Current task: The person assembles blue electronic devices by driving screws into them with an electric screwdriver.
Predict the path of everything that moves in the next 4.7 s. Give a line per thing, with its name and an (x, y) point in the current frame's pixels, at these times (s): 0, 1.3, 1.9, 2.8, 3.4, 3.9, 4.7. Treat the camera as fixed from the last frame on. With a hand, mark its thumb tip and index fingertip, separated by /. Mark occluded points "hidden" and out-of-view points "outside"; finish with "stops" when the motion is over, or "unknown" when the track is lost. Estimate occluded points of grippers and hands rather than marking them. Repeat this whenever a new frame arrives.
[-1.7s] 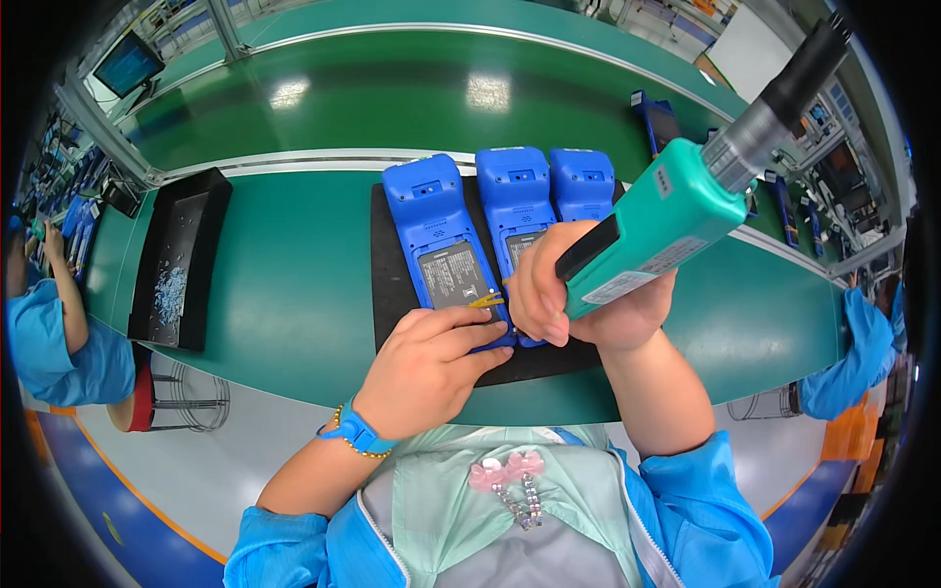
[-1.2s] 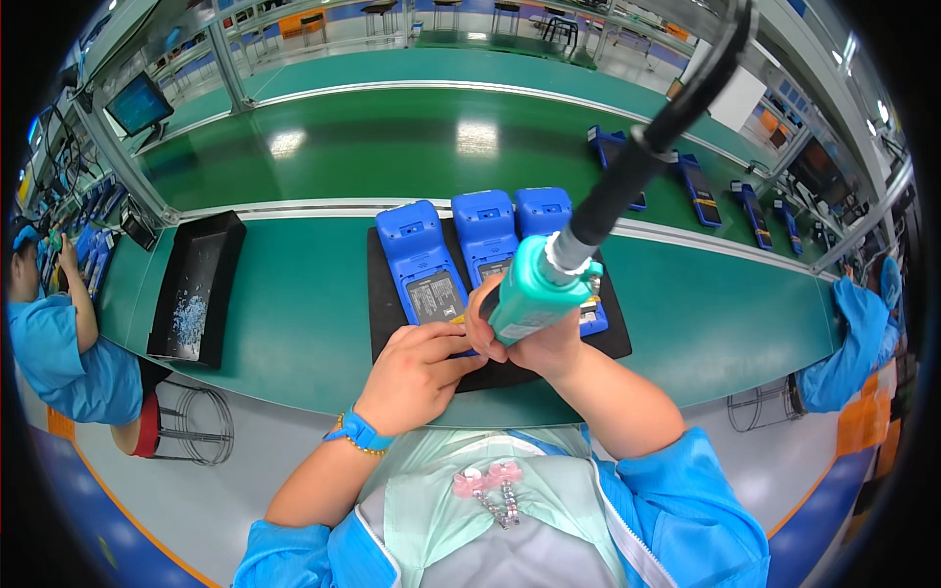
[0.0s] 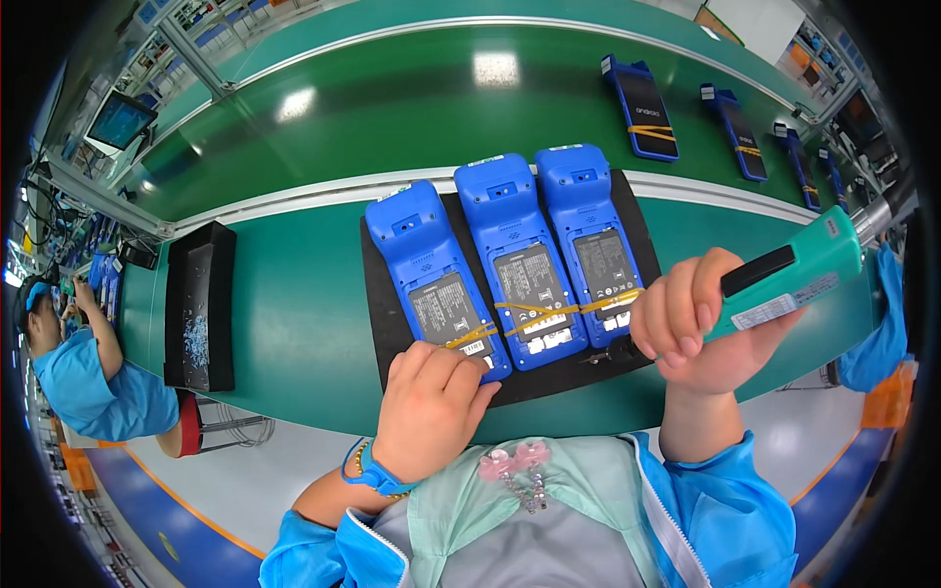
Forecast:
teal electric screwdriver: (772, 282) (709, 315) (638, 350) (630, 393) (653, 349) (513, 443) (444, 442)
left hand: (483, 387)/(483, 373) (490, 397)/(495, 374) (480, 399)/(491, 377) (485, 395)/(491, 375) (488, 394)/(486, 380) (451, 399)/(439, 373) (453, 403)/(440, 378)
right hand: (815, 287)/(713, 320) (773, 327)/(630, 356) (663, 373)/(560, 372) (516, 398)/(523, 396) (788, 365)/(526, 399) (578, 474)/(435, 442) (480, 477)/(409, 435)

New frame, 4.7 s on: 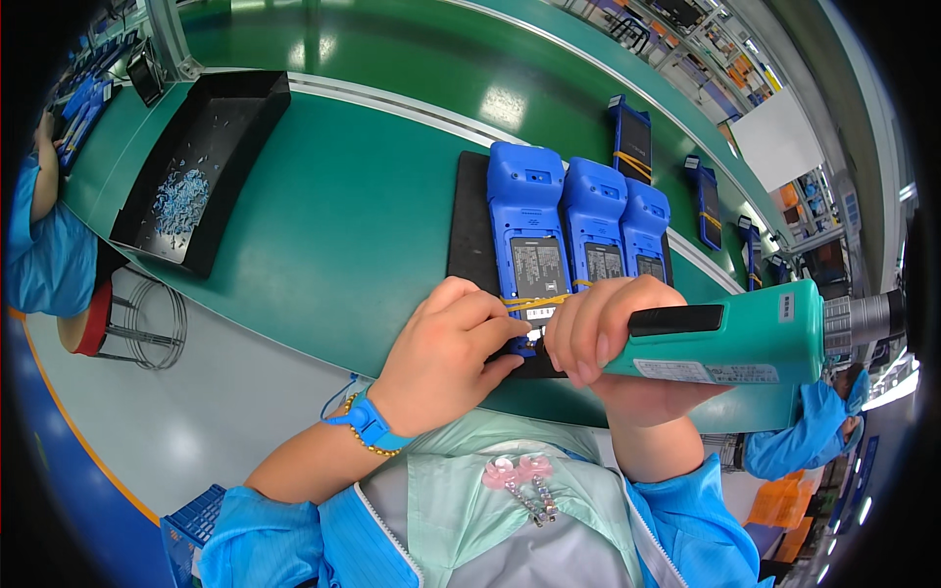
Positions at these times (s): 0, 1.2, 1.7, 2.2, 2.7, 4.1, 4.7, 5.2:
teal electric screwdriver: (706, 335) (780, 325) (765, 288) (728, 256) (730, 249) (730, 274) stops
blue handheld terminal: (531, 240) (532, 247) (529, 247) (536, 241) (551, 222) (530, 231) (537, 222) (543, 216)
left hand: (511, 364)/(521, 332) (510, 369)/(532, 340) (499, 355)/(509, 339) (482, 328)/(493, 308) (493, 276)/(497, 256) (525, 319)/(485, 235) (529, 285)/(499, 215) (546, 255)/(498, 198)
right hand: (743, 352)/(618, 352) (810, 352)/(735, 326) (746, 303)/(736, 300) (694, 283)/(707, 258) (684, 268)/(717, 239) (551, 343)/(558, 312) (565, 309)/(578, 276) (598, 276)/(599, 258)

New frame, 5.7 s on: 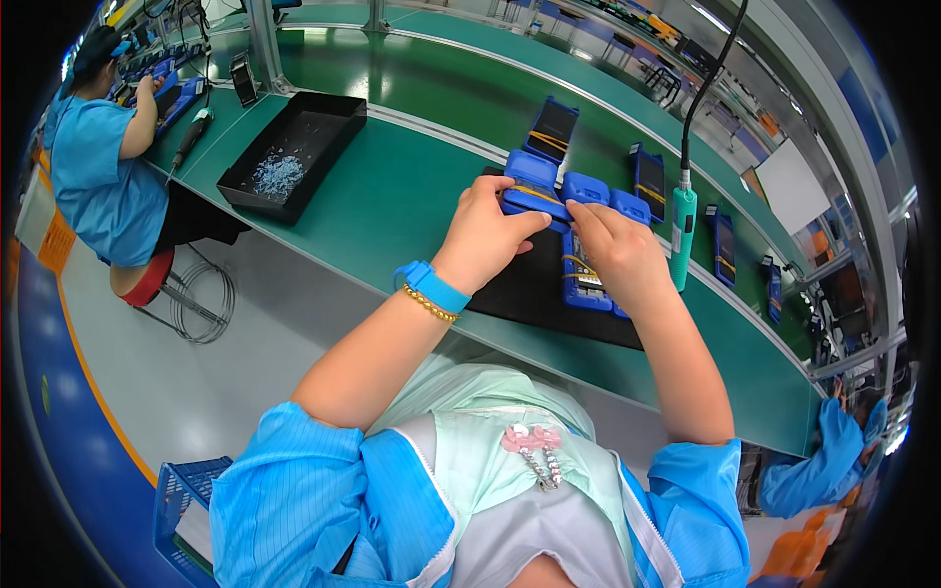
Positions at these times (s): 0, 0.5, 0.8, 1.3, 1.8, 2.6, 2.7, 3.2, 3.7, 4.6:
blue handheld terminal: (532, 190) (534, 189) (534, 189) (534, 188) (533, 188) (525, 213) (526, 215) (525, 219) (526, 231) (521, 233)
left hand: (542, 216)/(513, 187) (548, 217)/(516, 187) (548, 217)/(518, 186) (550, 214)/(517, 182) (547, 215)/(516, 185) (511, 262)/(491, 218) (512, 268)/(495, 222) (508, 278)/(492, 230) (506, 301)/(493, 248) (481, 324)/(484, 314)
right hand: (586, 237)/(575, 203) (583, 231)/(575, 206) (582, 227)/(579, 204) (586, 225)/(580, 203) (580, 223)/(579, 206) (561, 267)/(567, 248) (559, 268)/(565, 252) (559, 294)/(553, 271) (565, 281)/(565, 268) (509, 357)/(509, 331)

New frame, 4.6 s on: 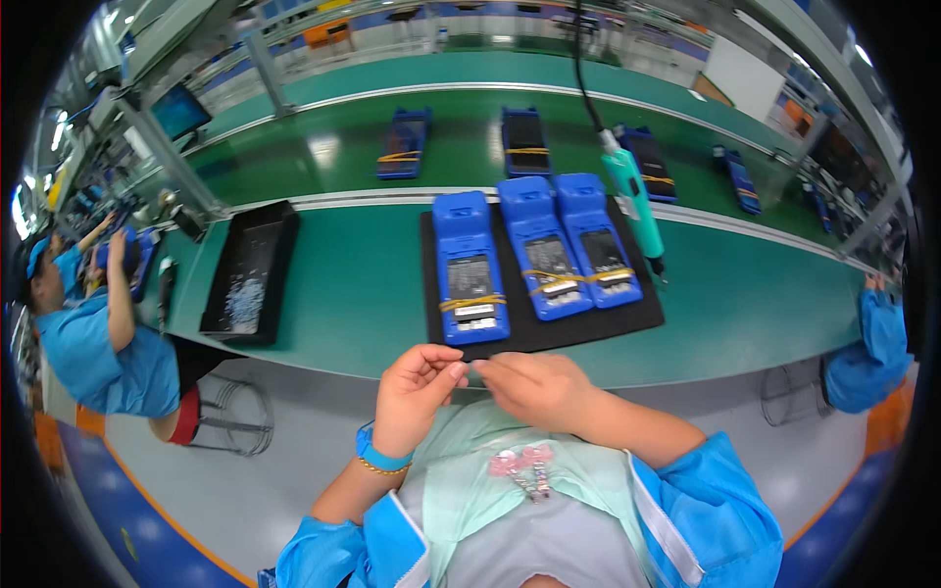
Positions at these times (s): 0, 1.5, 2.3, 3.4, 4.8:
blue handheld terminal: (468, 268) (481, 255) (431, 152) (433, 107) (433, 107)
blue handheld terminal: (543, 247) (543, 247) (543, 247) (554, 234) (653, 139)
blue handheld terminal: (597, 240) (613, 237) (598, 186) (544, 110) (544, 110)
left hand: (461, 367)/(462, 355) (484, 334)/(428, 258) (441, 200)/(391, 169) (470, 224)/(443, 174) (490, 211)/(473, 187)
right hand: (500, 387)/(486, 366) (593, 309)/(632, 258) (592, 244)/(618, 225) (543, 313)/(574, 246) (644, 166)/(663, 154)

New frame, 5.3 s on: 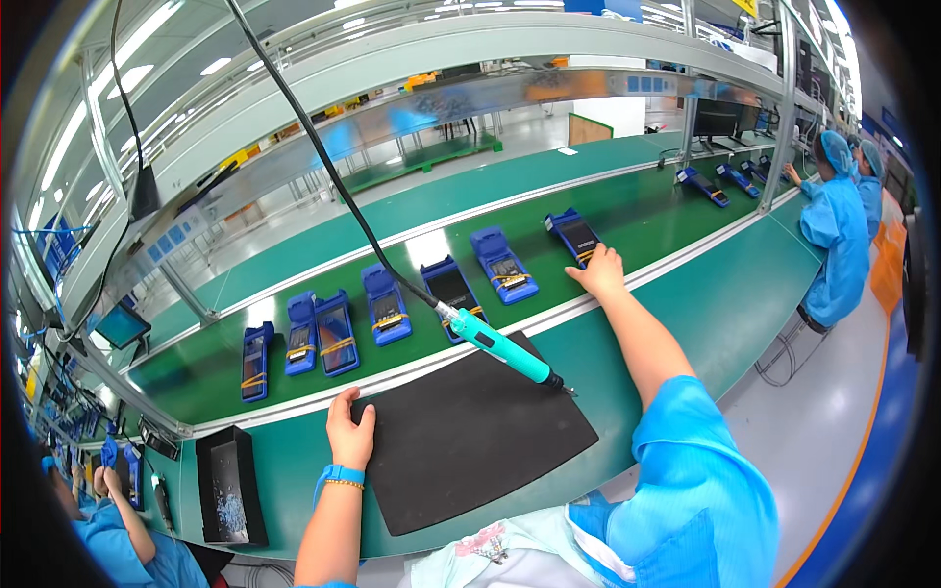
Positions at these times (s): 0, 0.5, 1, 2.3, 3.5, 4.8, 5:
blue handheld terminal: (576, 238) (575, 256) (466, 483) (400, 428) (395, 435) (394, 428) (396, 425)
left hand: (367, 409)/(355, 391) (369, 407)/(355, 391) (371, 409)/(354, 388) (423, 451)/(367, 424) (412, 498)/(378, 468) (432, 491)/(425, 469) (435, 484)/(429, 465)
right hand: (570, 271)/(600, 249) (590, 259)/(590, 273) (586, 489)/(539, 440) (659, 356)/(654, 350) (655, 357)/(649, 355) (634, 362)/(630, 358) (636, 361)/(631, 357)

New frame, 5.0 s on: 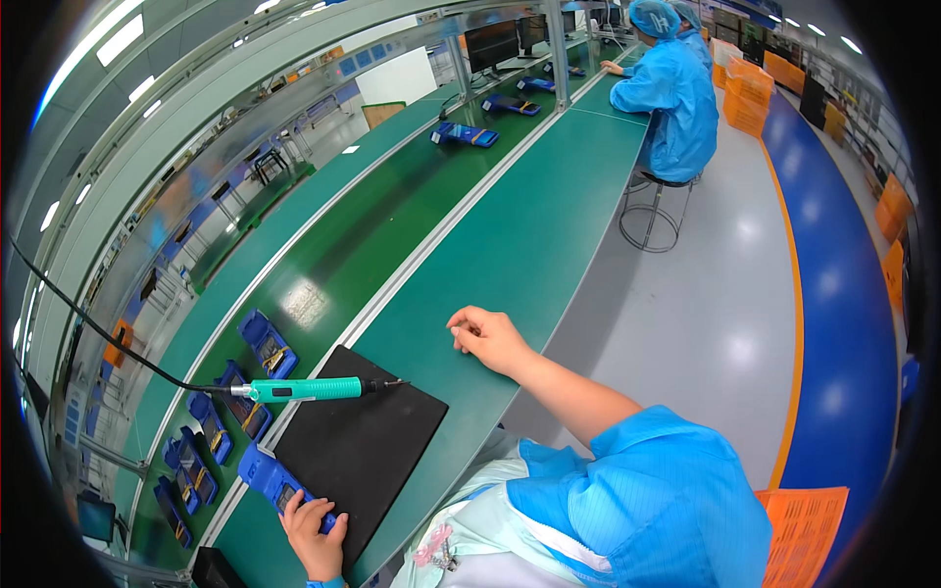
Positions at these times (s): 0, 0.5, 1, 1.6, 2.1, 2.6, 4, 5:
left hand: (347, 523)/(331, 510) (341, 513)/(326, 496) outside outside (198, 536)/(191, 522) (196, 490)/(196, 482) (235, 433)/(243, 428) (241, 452)/(234, 440)
right hand: (456, 331)/(452, 328) (454, 329)/(451, 327) (472, 310)/(469, 310) (479, 306)/(472, 305) (484, 306)/(476, 303) (486, 301)/(481, 301) (474, 320)/(478, 312) (467, 326)/(469, 319)

